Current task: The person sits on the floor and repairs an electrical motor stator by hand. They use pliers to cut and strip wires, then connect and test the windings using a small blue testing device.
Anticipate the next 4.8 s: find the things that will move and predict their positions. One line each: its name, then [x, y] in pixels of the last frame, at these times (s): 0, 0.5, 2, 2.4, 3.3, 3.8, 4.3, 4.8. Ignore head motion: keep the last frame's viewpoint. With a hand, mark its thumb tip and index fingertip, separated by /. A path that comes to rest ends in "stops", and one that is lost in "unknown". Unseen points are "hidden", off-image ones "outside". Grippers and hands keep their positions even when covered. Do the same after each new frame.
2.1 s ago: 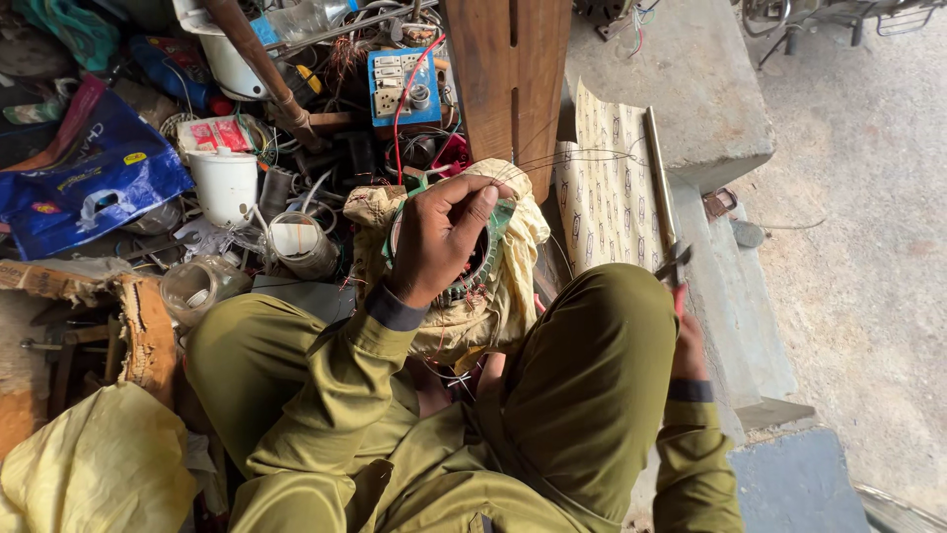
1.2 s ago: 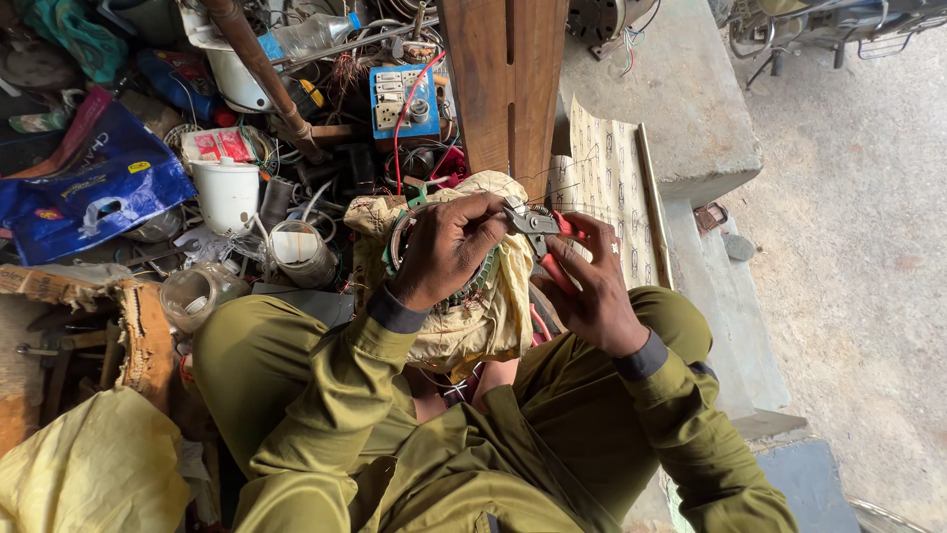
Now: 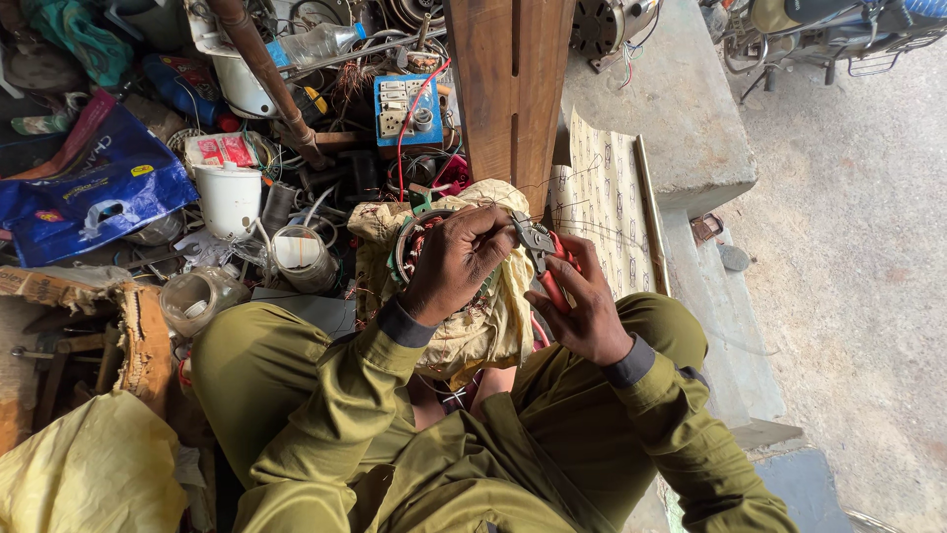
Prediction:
red-handled pliers: [546, 258] [553, 266] [555, 313] [550, 318] [532, 323] stops
thin copper lead wires: [524, 218] [519, 227] [372, 225] [289, 243] [401, 256] [395, 247] [362, 230] [342, 271]
left hand: [516, 235]/[509, 236] [514, 232]/[512, 234] [346, 226]/[357, 214] [220, 227]/[232, 206] [396, 270]/[394, 251] [391, 246]/[389, 240] [335, 223]/[334, 219] [317, 271]/[310, 271]
right hand: [529, 297]/[542, 258] [543, 297]/[549, 272] [557, 335]/[565, 329] [546, 362]/[556, 339] [542, 291]/[539, 290] [532, 297]/[536, 291] stops

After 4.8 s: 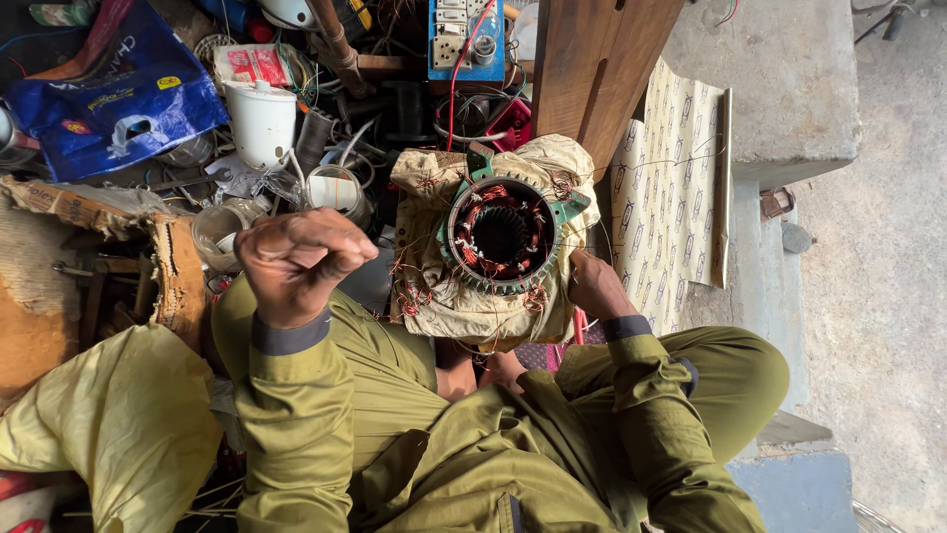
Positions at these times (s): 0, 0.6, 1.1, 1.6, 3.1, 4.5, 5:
thin copper lead wires: [385, 255] [387, 231] [434, 224] [440, 225] [414, 250] [388, 266] [384, 259]
left hand: [356, 253]/[348, 250] [308, 195]/[343, 204] [426, 215]/[428, 212] [436, 231]/[436, 219] [400, 264]/[370, 244] [213, 219]/[226, 240] [298, 205]/[303, 217]
right hand: [576, 276]/[579, 270] [579, 274]/[580, 274] [578, 274]/[579, 272] [574, 276]/[575, 272] [622, 397]/[630, 402] [441, 408]/[454, 387] [448, 388]/[439, 368]

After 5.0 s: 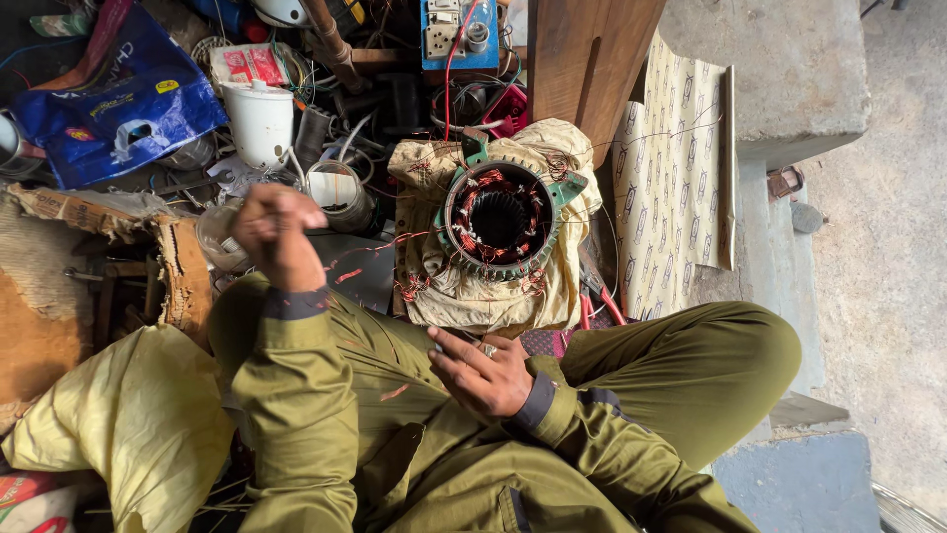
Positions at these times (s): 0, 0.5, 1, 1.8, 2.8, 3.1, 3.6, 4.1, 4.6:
flat metal scraping blade: hidden hidden hidden hidden hidden hidden [639, 200] [593, 223] [515, 262]
thin copper lead wires: [377, 247] [457, 221] [440, 216] [405, 263] [459, 208] [463, 216] [475, 241] [496, 250] [504, 252]
left hand: [289, 196]/[295, 209] [458, 233]/[453, 202] [435, 218]/[430, 201] [311, 183]/[309, 164] [454, 209]/[444, 187] [460, 215]/[451, 204] [474, 238]/[470, 226] [493, 249]/[486, 237] [496, 250]/[493, 242]
right hand: [448, 373]/[438, 353] [436, 405]/[419, 396] [438, 392]/[416, 381] [449, 378]/[450, 367] [575, 253]/[571, 245] [582, 255]/[583, 244] [634, 210]/[639, 198] [677, 305]/[677, 270] [522, 278]/[518, 244]

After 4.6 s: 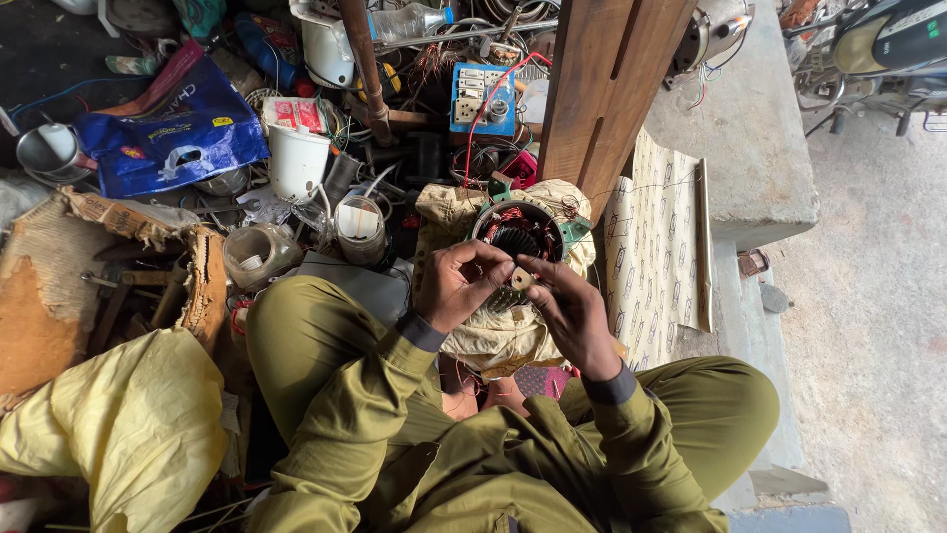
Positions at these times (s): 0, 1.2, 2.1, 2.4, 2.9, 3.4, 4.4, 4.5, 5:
flat metal scraping blade: [522, 280] [636, 345] [545, 297] [560, 318] [519, 288] [545, 277] hidden hidden [603, 281]
thin copper lead wires: [513, 269] [513, 271] [524, 288] [520, 274] [516, 279] [500, 225] [511, 239] [513, 242] [511, 259]
left hand: [507, 267]/[504, 261] [508, 273]/[506, 268] [511, 291]/[512, 283] [507, 275]/[505, 271] [510, 276]/[508, 272] [495, 225]/[493, 226] [506, 244]/[506, 241] [504, 247]/[505, 243] [501, 266]/[503, 256]
right hand: [529, 293]/[526, 266] [682, 368]/[661, 355] [538, 306]/[550, 277] [560, 339]/[565, 297] [522, 296]/[525, 267] [531, 293]/[540, 239] [637, 297]/[647, 262] [637, 293]/[655, 257] [505, 268]/[513, 236]

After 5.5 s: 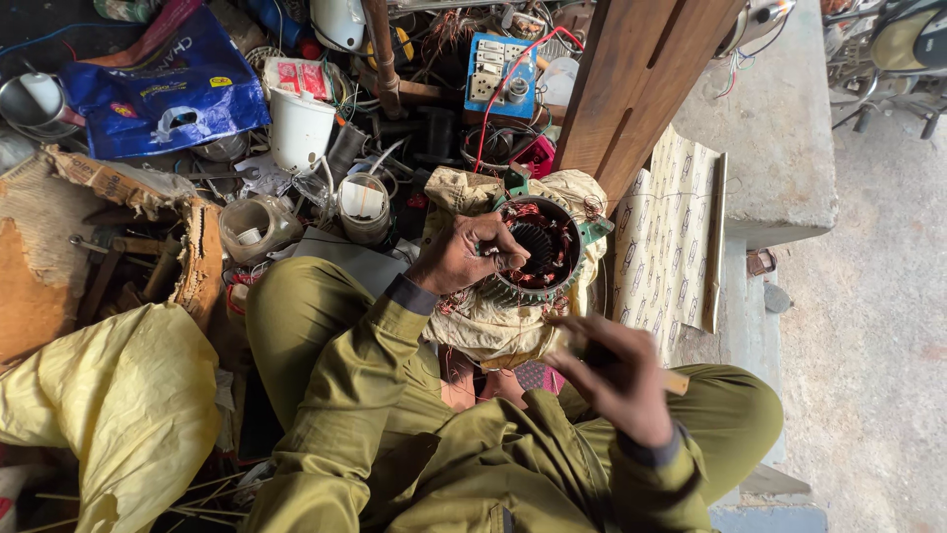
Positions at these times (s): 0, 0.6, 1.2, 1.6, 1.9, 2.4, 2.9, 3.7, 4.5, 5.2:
flat metal scraping blade: [629, 367] [605, 306] [604, 342] [616, 369] [596, 345] [591, 341] [538, 284] [538, 285] [548, 280] [571, 316]
thin copper lead wires: [528, 262] [531, 264] [500, 235] [509, 244] [543, 277] [535, 270] [530, 273] [528, 279] [534, 273] [534, 270]
left hand: [521, 265]/[518, 258] [522, 269]/[519, 261] [490, 232]/[497, 236] [507, 244]/[508, 247] [551, 276]/[527, 274] [543, 266]/[531, 262] [523, 273]/[523, 269] stops
right hand: [556, 350]/[567, 319] [601, 312]/[609, 279] [582, 345]/[600, 308] [546, 356]/[558, 311] [490, 332]/[489, 288] [480, 324]/[482, 279] [529, 294]/[532, 258] [527, 299]/[554, 262] [537, 292]/[545, 259] [572, 328]/[583, 292]

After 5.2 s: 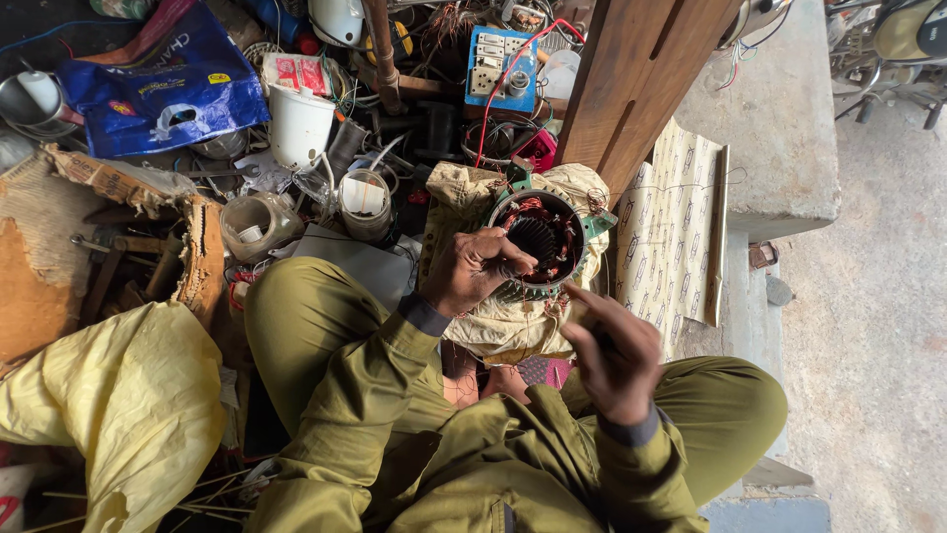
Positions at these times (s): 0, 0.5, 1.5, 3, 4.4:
flat metal scraping blade: [574, 314] [594, 281] hidden [633, 317] [669, 284]
right hand: [574, 326]/[586, 290] [574, 287]/[600, 258] [572, 371]/[601, 335] [533, 270]/[556, 233] [527, 302]/[531, 282]

